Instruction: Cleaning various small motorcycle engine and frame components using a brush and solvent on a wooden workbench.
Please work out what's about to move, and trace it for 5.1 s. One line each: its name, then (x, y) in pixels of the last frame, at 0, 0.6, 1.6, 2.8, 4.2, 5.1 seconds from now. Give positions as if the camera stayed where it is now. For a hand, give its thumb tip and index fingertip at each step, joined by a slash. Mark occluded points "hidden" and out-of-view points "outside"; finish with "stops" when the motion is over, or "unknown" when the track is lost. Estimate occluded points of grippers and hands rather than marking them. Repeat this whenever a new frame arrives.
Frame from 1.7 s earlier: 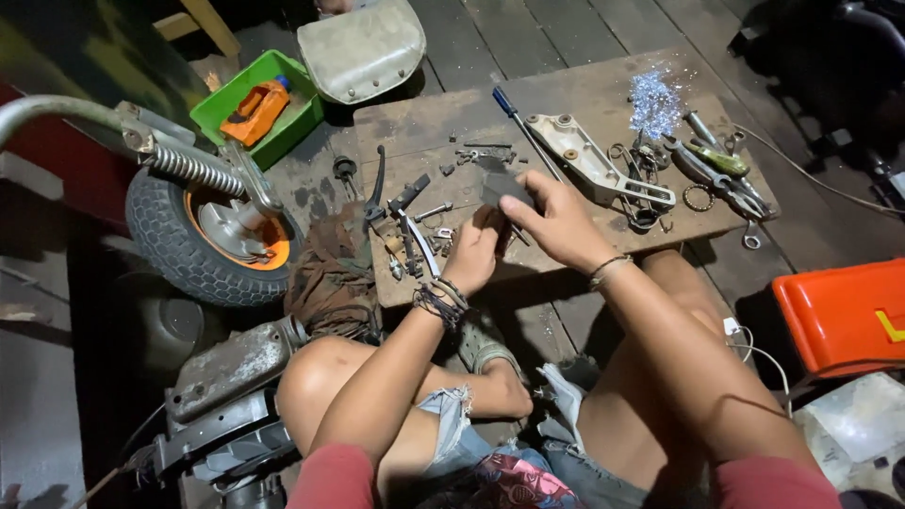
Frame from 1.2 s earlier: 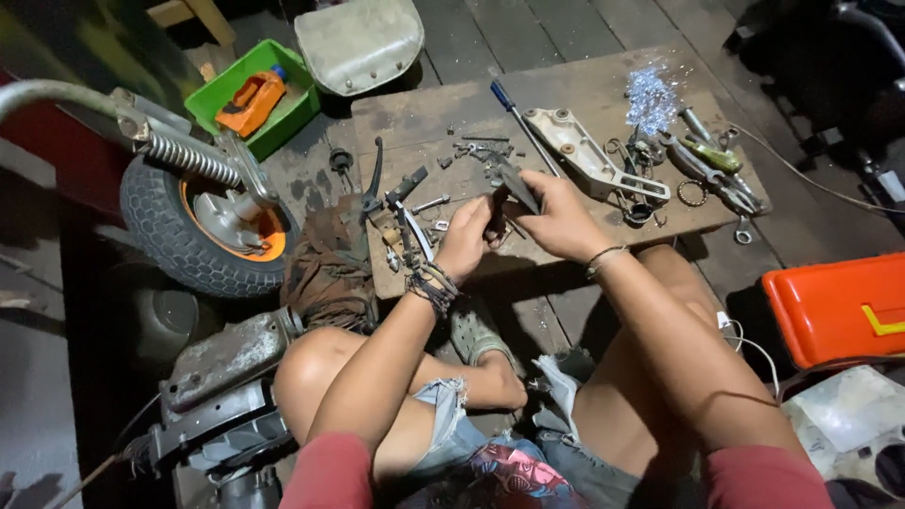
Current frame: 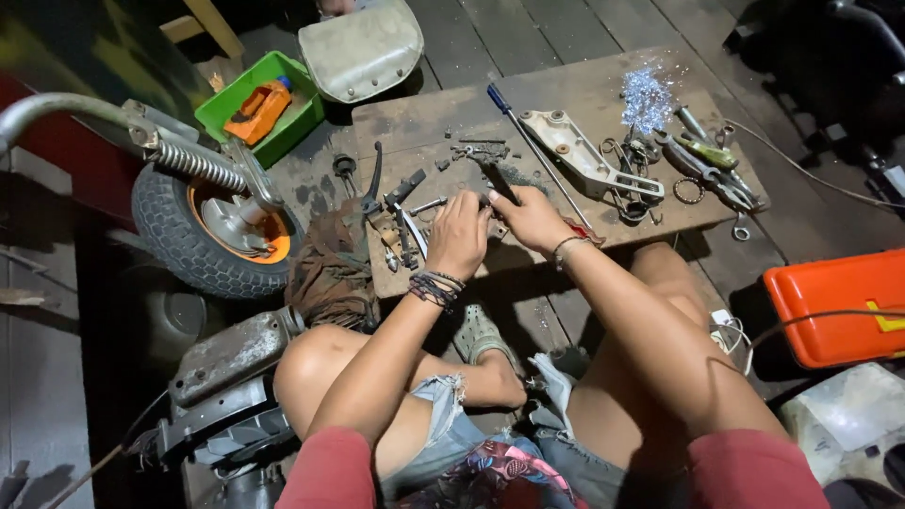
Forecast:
folded dark sandpaper: (499, 184) (480, 178) (504, 195) (508, 197) (505, 198) (478, 203)
left hand: (491, 211)/(480, 209) (478, 211)/(473, 217) (488, 217)/(476, 222) (489, 222)/(480, 223) (484, 219)/(476, 228) (466, 205)/(471, 214)
right hand: (492, 199)/(499, 218) (477, 193)/(484, 213) (492, 206)/(489, 220) (493, 210)/(494, 216) (490, 207)/(490, 221) (494, 209)/(483, 236)

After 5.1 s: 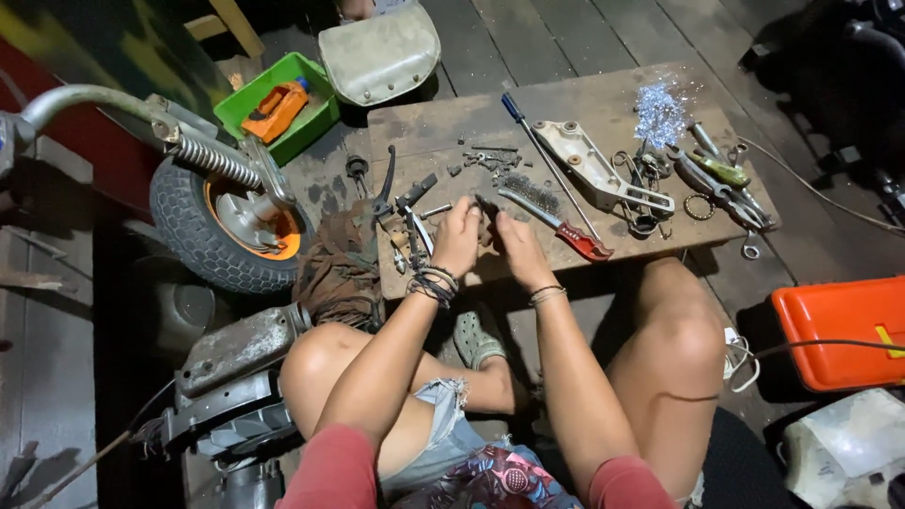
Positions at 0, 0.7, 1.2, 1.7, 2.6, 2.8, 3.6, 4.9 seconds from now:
folded dark sandpaper: (488, 209) (492, 206) (482, 212) (480, 213) (488, 212) (497, 211) (507, 211) (505, 217)
small metal bolt: hidden (458, 197) hidden hidden hidden (470, 199) (480, 203) (494, 210)
left hand: (476, 210)/(480, 219) (460, 198)/(454, 191) (478, 207)/(474, 195) (468, 216)/(482, 213) (475, 213)/(483, 211) (464, 202)/(473, 211) (473, 206)/(483, 206) (489, 210)/(493, 203)
right hand: (503, 215)/(491, 241) (507, 218)/(495, 235) (504, 218)/(497, 249) (497, 217)/(494, 250) (503, 219)/(502, 245) (514, 218)/(512, 245) (522, 222)/(517, 242) (517, 234)/(511, 250)

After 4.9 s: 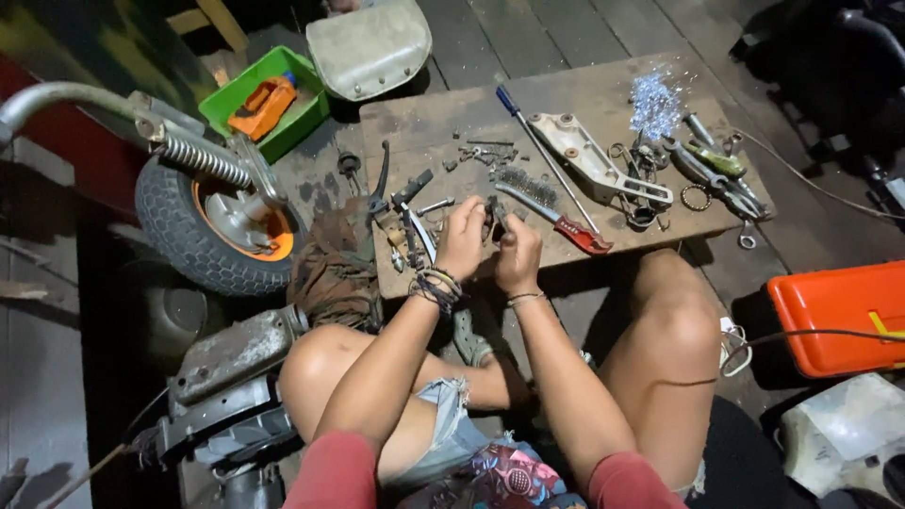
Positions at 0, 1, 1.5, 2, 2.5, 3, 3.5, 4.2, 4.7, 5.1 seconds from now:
folded dark sandpaper: (498, 213) (502, 214) (492, 226) (477, 222) (497, 216) (493, 218) (487, 209) (493, 210) stops
small metal bolt: (486, 206) (484, 209) (479, 208) (474, 207) stops
left hand: (482, 207)/(485, 200) (477, 208)/(486, 223) (470, 206)/(473, 201) (454, 196)/(453, 193) (464, 206)/(469, 204) (476, 207)/(479, 200) (472, 209)/(478, 197) (460, 201)/(471, 212) (467, 201)/(473, 219) (465, 203)/(473, 205)
right hand: (510, 231)/(504, 246) (518, 232)/(508, 248) (501, 229)/(497, 245) (487, 230)/(490, 250) (500, 224)/(511, 243) (495, 230)/(501, 244) (490, 223)/(494, 241) (512, 221)/(498, 247) stops

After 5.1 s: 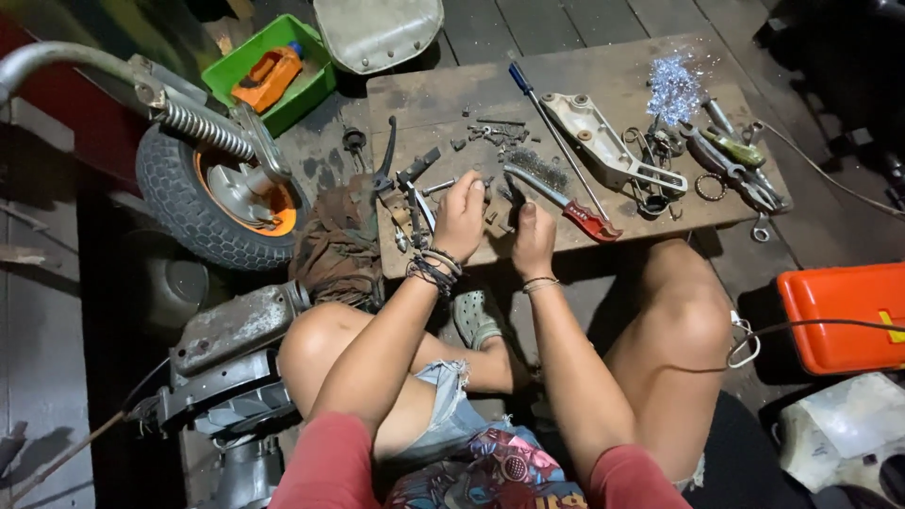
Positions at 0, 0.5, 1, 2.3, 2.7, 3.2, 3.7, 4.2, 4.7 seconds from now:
left hand: (479, 184)/(486, 187) (474, 182)/(484, 199) (472, 187)/(479, 202) (476, 186)/(485, 188) (476, 186)/(486, 192) (480, 187)/(493, 190) (481, 188)/(490, 195) (485, 197)/(490, 208) (480, 190)/(488, 203)
right hand: (533, 204)/(517, 230) (528, 206)/(509, 228) (522, 204)/(495, 226) (514, 203)/(497, 227) (514, 203)/(496, 225) (501, 213)/(498, 231) (507, 217)/(507, 226) (510, 212)/(514, 230) (525, 207)/(521, 225)

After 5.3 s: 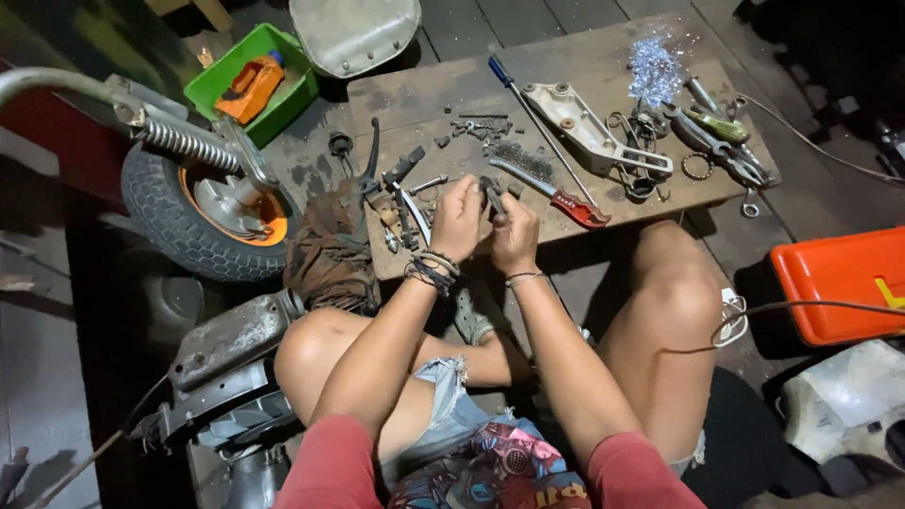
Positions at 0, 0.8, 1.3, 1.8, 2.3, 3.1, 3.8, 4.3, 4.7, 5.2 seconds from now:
folded dark sandpaper: (493, 197) (509, 179) (489, 174) stops
left hand: (472, 186)/(486, 201) (468, 179)/(472, 197) (470, 187)/(471, 207) (466, 183)/(472, 201) (475, 193)/(476, 209) (478, 191)/(479, 208) (476, 198)/(479, 212) (474, 191)/(480, 199) (486, 203)/(484, 216) (484, 203)/(482, 216)
right hand: (500, 212)/(498, 223) (505, 190)/(506, 196) (489, 188)/(495, 191) (491, 194)/(492, 198) (490, 193)/(493, 196) (492, 193)/(499, 203) (490, 196)/(498, 207) (491, 194)/(496, 208) (496, 194)/(497, 186) (496, 195)/(492, 189)

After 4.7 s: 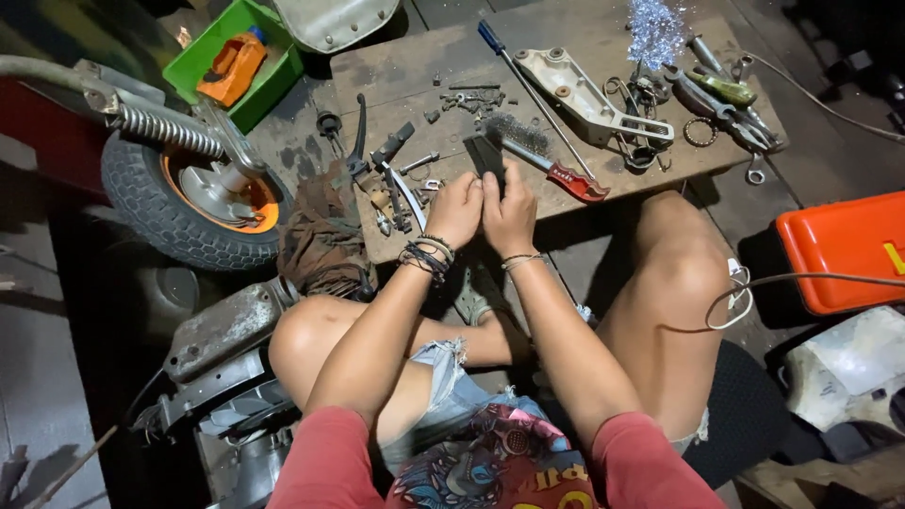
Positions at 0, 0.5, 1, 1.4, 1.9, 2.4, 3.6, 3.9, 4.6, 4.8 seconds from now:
small metal bolt: (478, 182) (475, 181) (470, 178) (454, 164) (470, 171) (449, 159) (466, 174) (470, 178) (466, 168) (452, 156)
left hand: (478, 185)/(477, 199) (476, 185)/(475, 199) (471, 181)/(470, 198) (453, 165)/(454, 163) (468, 171)/(474, 184) (445, 161)/(454, 171) (468, 174)/(476, 186) (472, 181)/(470, 198) (459, 169)/(469, 184) (444, 159)/(457, 169)
right hand: (487, 176)/(489, 167) (487, 177)/(483, 171) (484, 179)/(478, 172) (483, 182)/(481, 167) (485, 181)/(485, 167) (483, 181)/(487, 164) (484, 180)/(487, 191) stops

